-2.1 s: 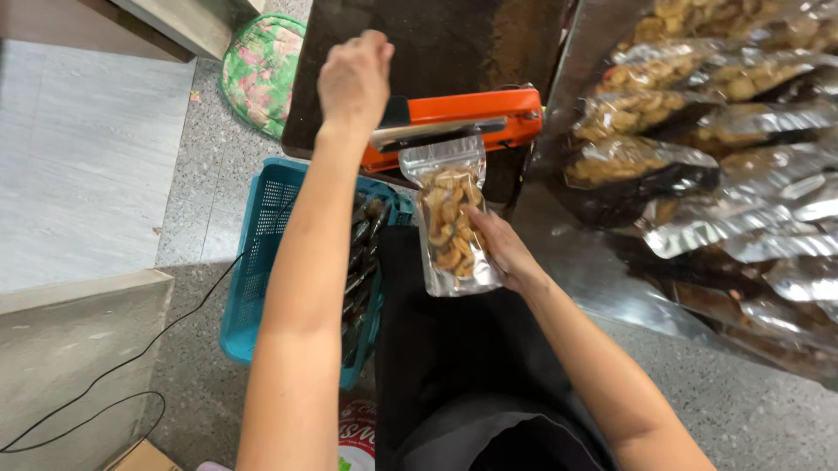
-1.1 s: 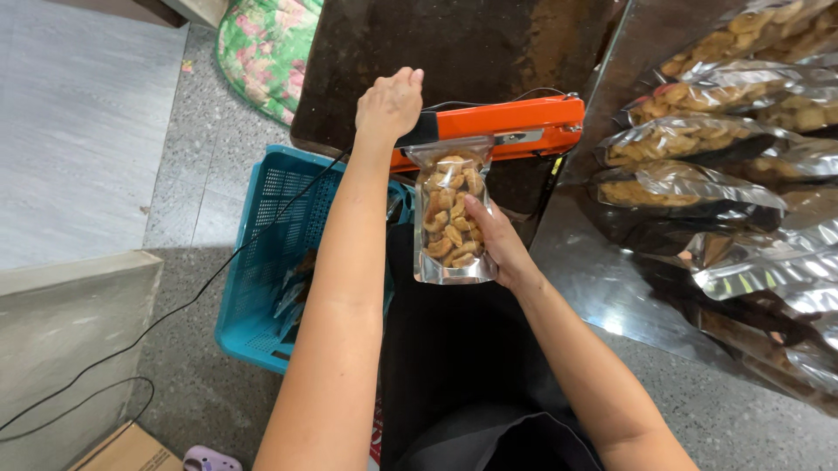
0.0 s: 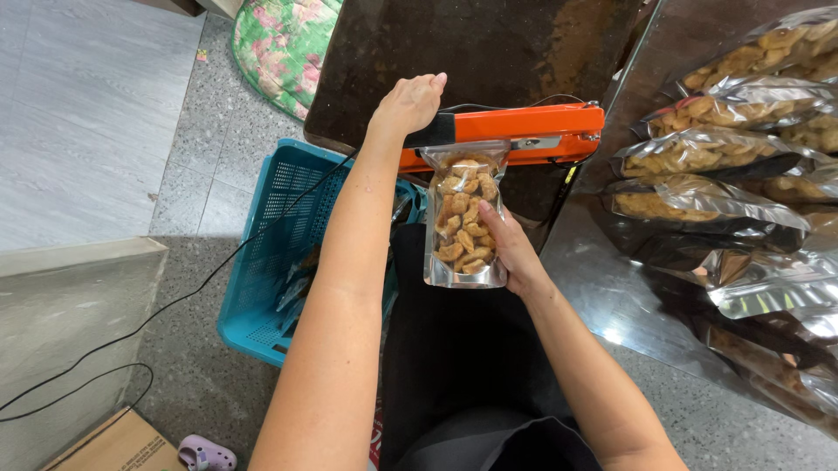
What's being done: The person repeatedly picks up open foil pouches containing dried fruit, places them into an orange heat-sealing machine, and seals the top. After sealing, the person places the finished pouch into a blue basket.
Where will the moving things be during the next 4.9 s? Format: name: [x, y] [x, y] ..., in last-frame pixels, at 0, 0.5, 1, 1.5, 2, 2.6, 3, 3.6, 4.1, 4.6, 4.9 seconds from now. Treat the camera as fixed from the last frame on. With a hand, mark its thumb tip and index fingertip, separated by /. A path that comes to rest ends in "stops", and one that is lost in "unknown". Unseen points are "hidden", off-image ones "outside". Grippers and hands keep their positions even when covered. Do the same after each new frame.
foil pouch of dried fruit: [465, 216] [466, 216] [467, 214] [408, 282] [291, 226] [309, 249] [312, 240] [312, 240] [312, 240] hidden hidden
foil pouch of dried fruit: hidden hidden hidden hidden hidden hidden hidden [808, 278] [577, 293] [486, 213] [479, 209]
left hand: [440, 73]/[434, 95] [441, 72]/[435, 95] [451, 58]/[441, 62] [365, 255]/[374, 233] [281, 240]/[277, 228] [325, 239]/[310, 218] [327, 235]/[312, 227] [765, 264]/[798, 239] [539, 168]/[526, 156] [446, 54]/[431, 58] [435, 63]/[427, 75]
right hand: [483, 202]/[466, 197] [484, 202]/[467, 196] [481, 203]/[465, 197] [426, 310]/[419, 254] [426, 278]/[414, 251] [474, 273]/[470, 253] [509, 294]/[505, 273] [648, 342]/[648, 322] [570, 286]/[563, 252] [494, 191]/[473, 194] [488, 184]/[468, 188]

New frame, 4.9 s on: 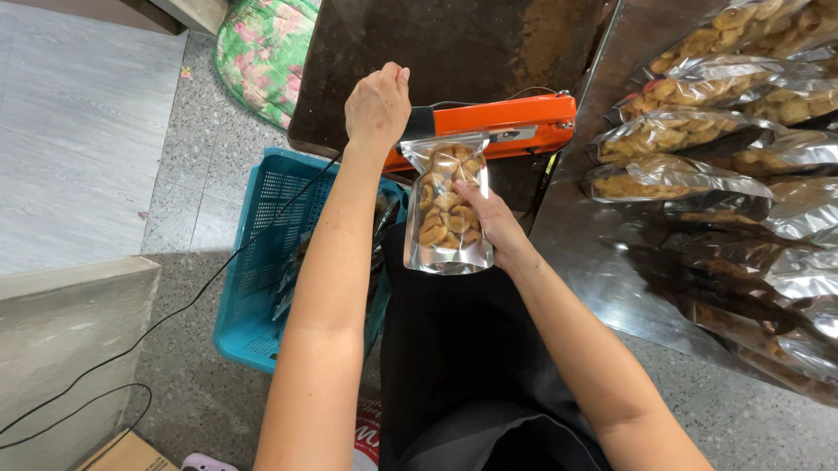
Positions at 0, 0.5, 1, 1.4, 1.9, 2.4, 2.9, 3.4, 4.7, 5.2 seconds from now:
orange heat sealer with black-handled lever: [479, 127] [481, 126] [482, 126] [481, 124] [481, 125] [478, 124] [474, 106] stops
foil pouch of dried fruit: [448, 205] [449, 206] [444, 208] [443, 208] [443, 208] [444, 209] [327, 260] [289, 217] hidden hidden
foil pouch of dried fruit: hidden hidden hidden hidden hidden hidden hidden hidden [823, 327] [707, 319]
left hand: [405, 69]/[399, 80] [406, 73]/[406, 83] [407, 73]/[406, 90] [407, 71]/[406, 90] [407, 72]/[406, 90] [415, 48]/[411, 52] [303, 251]/[316, 233] [300, 226]/[299, 209] [759, 336]/[803, 299] [664, 265]/[664, 257]
right hand: [461, 182]/[444, 186] [462, 185]/[451, 183] [460, 184]/[448, 184] [461, 182]/[449, 184] [461, 183]/[449, 185] [461, 189]/[448, 190] [383, 276]/[360, 224] [432, 264]/[426, 239] [660, 324]/[667, 314] [651, 339]/[683, 288]

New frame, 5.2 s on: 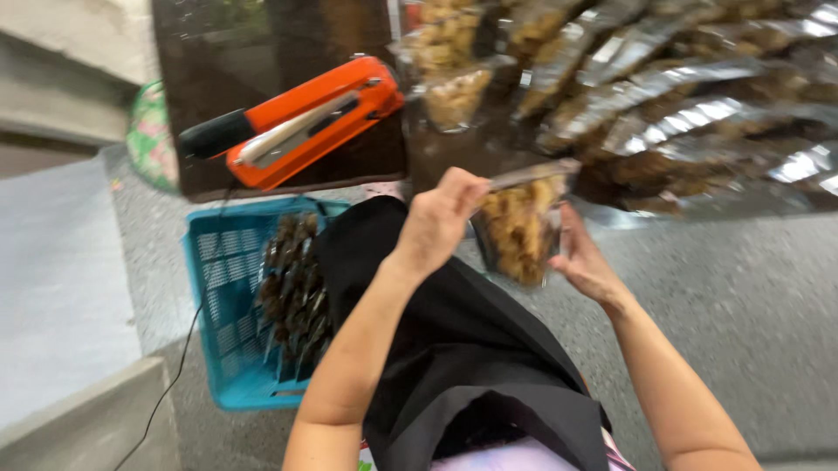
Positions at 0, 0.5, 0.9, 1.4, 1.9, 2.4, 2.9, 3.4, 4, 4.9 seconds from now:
orange heat sealer with black-handled lever: [304, 120] [304, 120] [309, 136] [319, 135] [328, 135] [326, 135] [324, 135] [329, 136] [298, 124] [298, 124]
foil pouch of dried fruit: [521, 222] [308, 234] [269, 216] [271, 214] [270, 217] [272, 217] [272, 218] [273, 219] [256, 312] [222, 250]
left hand: [480, 193]/[480, 185] [181, 105]/[171, 101] [226, 112]/[220, 119] [227, 121]/[236, 134] [245, 124]/[254, 138] [242, 122]/[254, 138] [240, 123]/[253, 139] [246, 123]/[258, 135] [259, 283]/[250, 247] [243, 255]/[235, 244]
right hand: [540, 260]/[559, 201] [336, 219]/[340, 210] [298, 193]/[308, 194] [300, 193]/[315, 191] [302, 199]/[316, 190] [303, 199]/[319, 190] [303, 199]/[319, 190] [303, 199]/[319, 190] [319, 318]/[308, 266] [348, 274]/[341, 256]

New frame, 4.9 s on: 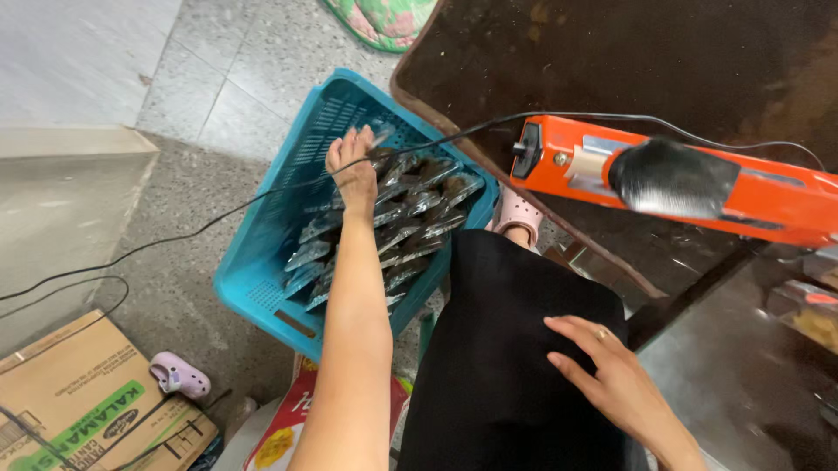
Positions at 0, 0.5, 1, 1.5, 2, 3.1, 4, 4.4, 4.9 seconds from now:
orange heat sealer with black-handled lever: [681, 181] [681, 181] [681, 181] [681, 181] [681, 181] [730, 171] [704, 165] [699, 161] [696, 158]
foil pouch of dried fruit: hidden hidden hidden outside outside [709, 339] [706, 346] [688, 333] [678, 326]
left hand: [364, 150]/[365, 131] [385, 155]/[379, 122] [596, 259]/[595, 265] outside outside [714, 51]/[667, 56] [672, 47]/[631, 61] [665, 41]/[623, 67] [661, 38]/[620, 67]
right hand: [554, 359]/[549, 319] [572, 350]/[566, 312] [717, 407]/[705, 401] outside outside [706, 281]/[657, 255] [715, 292]/[664, 256] [709, 288]/[659, 256] [709, 285]/[658, 257]

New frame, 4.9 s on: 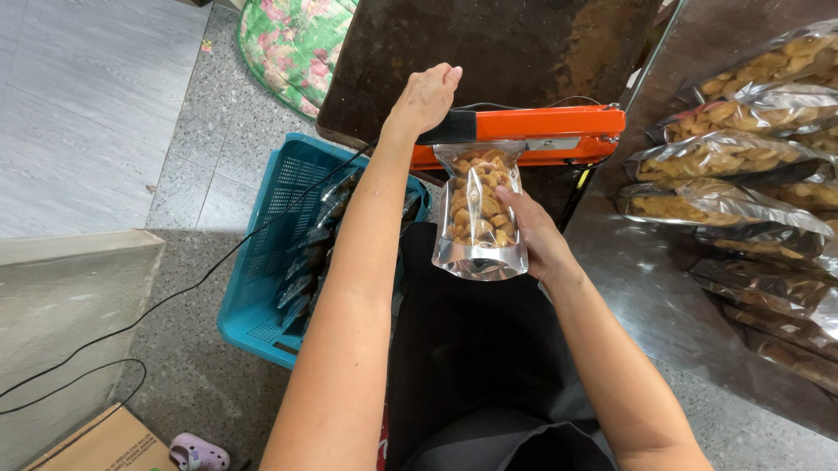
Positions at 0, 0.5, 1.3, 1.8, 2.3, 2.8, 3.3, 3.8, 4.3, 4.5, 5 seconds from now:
orange heat sealer with black-handled lever: [519, 132] [519, 133] [505, 116] [505, 116] [505, 116] [505, 116] [505, 116] [505, 116] [505, 116] [505, 116] [515, 123]
foil pouch of dried fruit: [481, 211] [481, 211] [468, 237] [319, 307] [259, 286] [285, 285] [296, 273] hidden hidden hidden hidden
foil pouch of dried fruit: [707, 205] [707, 205] [707, 205] [707, 205] [707, 205] [707, 205] [707, 205] [707, 205] [630, 279] [559, 258] [490, 208]
left hand: [455, 65]/[448, 86] [457, 64]/[448, 87] [488, 72]/[475, 27] [288, 310]/[295, 285] [245, 312]/[237, 302] [281, 284]/[281, 272] [302, 263]/[291, 250] [737, 211]/[774, 165] [646, 210]/[638, 203] [535, 111]/[527, 100] [469, 57]/[448, 60]
right hand: [502, 188]/[485, 187] [502, 188]/[487, 186] [479, 232]/[474, 205] [352, 310]/[315, 272] [407, 275]/[395, 253] [488, 266]/[486, 248] [521, 261]/[520, 240] [649, 293]/[653, 274] [641, 310]/[652, 239] [582, 277]/[576, 234] [508, 194]/[497, 192]

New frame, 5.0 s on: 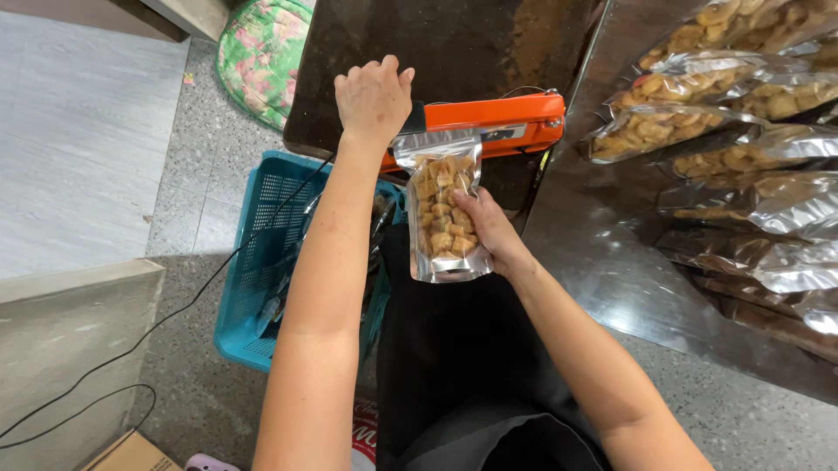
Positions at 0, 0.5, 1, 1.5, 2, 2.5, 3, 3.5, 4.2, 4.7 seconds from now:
orange heat sealer with black-handled lever: [469, 126] [472, 128] [477, 131] [482, 130] [483, 131] [483, 131] [484, 124] [488, 109] stops
foil pouch of dried fruit: [445, 207] [447, 209] [451, 212] [455, 212] [454, 213] [454, 213] [454, 211] [409, 273] [276, 261] [280, 289]
left hand: [408, 71]/[391, 76] [399, 79]/[391, 93] [411, 83]/[408, 94] [409, 84]/[410, 100] [409, 82]/[411, 96] [409, 83]/[410, 99] [423, 61]/[419, 70] [343, 275]/[357, 256] [255, 295]/[247, 285] [274, 288]/[274, 271]
right hand: [457, 192]/[451, 192] [458, 188]/[450, 188] [459, 192]/[451, 190] [460, 191]/[452, 190] [458, 190]/[452, 189] [459, 190]/[452, 190] [456, 203]/[455, 194] [405, 310]/[389, 247] [396, 294]/[384, 270] [408, 281]/[398, 260]

